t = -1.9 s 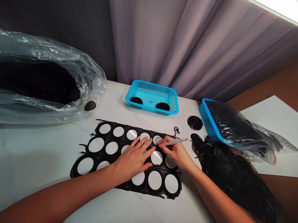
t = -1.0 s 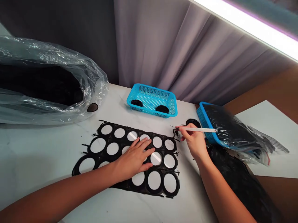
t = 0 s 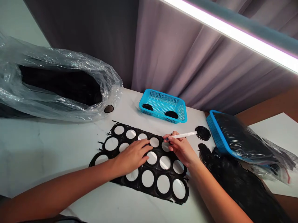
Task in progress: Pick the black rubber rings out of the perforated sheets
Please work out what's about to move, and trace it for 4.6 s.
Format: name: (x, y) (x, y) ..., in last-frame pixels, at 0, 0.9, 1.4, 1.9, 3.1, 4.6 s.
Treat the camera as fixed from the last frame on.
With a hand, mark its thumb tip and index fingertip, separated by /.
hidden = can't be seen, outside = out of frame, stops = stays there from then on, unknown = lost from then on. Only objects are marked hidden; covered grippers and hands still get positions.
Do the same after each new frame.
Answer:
slim silver-white picking tool: (182, 135) (163, 159) (178, 144) (168, 165) (187, 147) (164, 201)
left hand: (149, 155)/(154, 150) (149, 161)/(154, 150) (147, 169)/(152, 157) (145, 181)/(151, 168) (141, 187)/(150, 172) (136, 208)/(145, 194)
right hand: (167, 137)/(172, 142) (156, 150)/(153, 153) (164, 146)/(166, 150) (154, 164)/(158, 171) (174, 142)/(174, 146) (149, 193)/(151, 201)

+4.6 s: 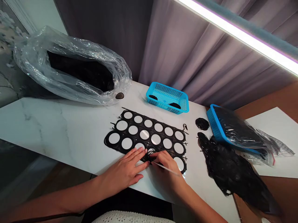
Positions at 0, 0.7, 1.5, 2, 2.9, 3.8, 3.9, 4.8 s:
slim silver-white picking tool: (165, 168) (181, 137) (172, 140) (159, 147) (150, 161) (156, 139) (153, 144) (159, 124)
bunch of black rubber rings: hidden (162, 148) (154, 148) (115, 150) (124, 155) (132, 142) (131, 141) (137, 129)
left hand: (142, 173)/(149, 163) (149, 159)/(155, 137) (154, 149)/(156, 132) (124, 152)/(131, 150) (124, 165)/(134, 158) (134, 151)/(141, 143) (134, 151)/(141, 143) (141, 140)/(145, 129)
right hand: (153, 163)/(154, 168) (166, 144)/(172, 146) (157, 144)/(161, 148) (144, 148)/(146, 151) (147, 148)/(144, 150) (146, 140)/(145, 142) (145, 143)/(143, 145) (150, 125)/(148, 127)

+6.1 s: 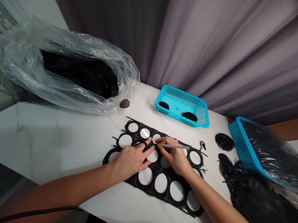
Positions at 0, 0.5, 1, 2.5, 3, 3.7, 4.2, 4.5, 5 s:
slim silver-white picking tool: (173, 146) (173, 145) (166, 152) (159, 133) (158, 134) (154, 142) (155, 143) (150, 155) (156, 123)
bunch of black rubber rings: (144, 145) (144, 145) (143, 145) (118, 138) (115, 133) (119, 138) (124, 134) (126, 142) (122, 138)
left hand: (148, 160)/(154, 147) (148, 160)/(154, 146) (147, 160)/(153, 147) (122, 129)/(127, 128) (123, 127)/(128, 122) (126, 130)/(128, 130) (128, 142)/(138, 138) (126, 149)/(138, 141) (126, 144)/(135, 137)
right hand: (159, 145)/(162, 151) (159, 143)/(161, 149) (159, 146)/(155, 147) (147, 136)/(147, 140) (146, 136)/(145, 140) (145, 140)/(145, 143) (145, 141)/(145, 143) (145, 141)/(141, 143) (144, 127)/(149, 129)

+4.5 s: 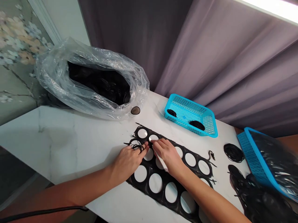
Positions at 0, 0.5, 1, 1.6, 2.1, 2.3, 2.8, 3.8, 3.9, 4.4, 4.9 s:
slim silver-white picking tool: (161, 160) (167, 129) (159, 133) (170, 131) (156, 130) (152, 128) (153, 133) (162, 154) (162, 156) (158, 171) (180, 136)
bunch of black rubber rings: (136, 146) (134, 142) (129, 142) (119, 132) (126, 139) (120, 136) (128, 140) (131, 157) (130, 158) stops
left hand: (137, 153)/(148, 146) (138, 148)/(146, 142) (134, 148)/(139, 141) (131, 132)/(134, 131) (133, 142)/(139, 133) (129, 138)/(136, 134) (134, 149)/(139, 140) (137, 169)/(143, 159) (137, 171)/(144, 160) (136, 171)/(143, 161) (134, 170)/(143, 161)
right hand: (155, 147)/(151, 148) (155, 132)/(159, 135) (147, 136)/(149, 139) (155, 140)/(159, 142) (138, 137)/(141, 139) (142, 134)/(142, 135) (143, 137)/(144, 139) (149, 158)/(149, 160) (148, 160)/(147, 162) (150, 163)/(146, 165) (175, 134)/(171, 134)

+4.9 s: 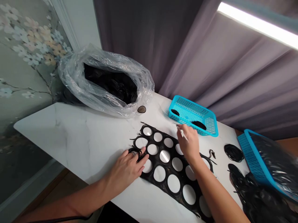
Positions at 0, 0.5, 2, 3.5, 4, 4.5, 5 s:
slim silver-white picking tool: (183, 134) (172, 152) (164, 150) (184, 132) (216, 173) (249, 174) (243, 179)
bunch of black rubber rings: (136, 152) (130, 167) (117, 150) (111, 169) (181, 161) (209, 157) (207, 151)
left hand: (140, 163)/(148, 155) (135, 176)/(142, 170) (138, 174)/(135, 143) (110, 176)/(129, 170) (180, 158)/(182, 151) (210, 146)/(205, 152) (207, 161)/(204, 151)
right hand: (179, 132)/(175, 132) (155, 155)/(159, 159) (146, 158)/(153, 160) (175, 131)/(174, 133) (192, 179)/(194, 181) (226, 170)/(222, 173) (218, 167)/(219, 174)

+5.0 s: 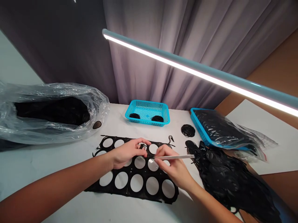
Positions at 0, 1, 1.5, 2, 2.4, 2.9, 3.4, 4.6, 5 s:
slim silver-white picking tool: (174, 157) (162, 156) (163, 147) (157, 140) (143, 106) (142, 110) (194, 151) (177, 146) (203, 140)
bunch of black rubber rings: (142, 147) (146, 144) (141, 141) (139, 137) (141, 108) (138, 111) (140, 109) stops
left hand: (148, 155)/(152, 146) (144, 146)/(147, 136) (137, 134)/(138, 126) (128, 134)/(132, 127) (119, 155)/(125, 143) (120, 156)/(126, 143) (134, 163)/(139, 146) (162, 169)/(166, 155) (161, 169)/(165, 156)
right hand: (156, 156)/(159, 161) (145, 148)/(156, 148) (147, 139)/(152, 145) (142, 134)/(152, 136) (138, 106)/(140, 105) (138, 106)/(140, 106) (177, 142)/(172, 147) (165, 150)/(165, 153) (191, 135)/(190, 137)

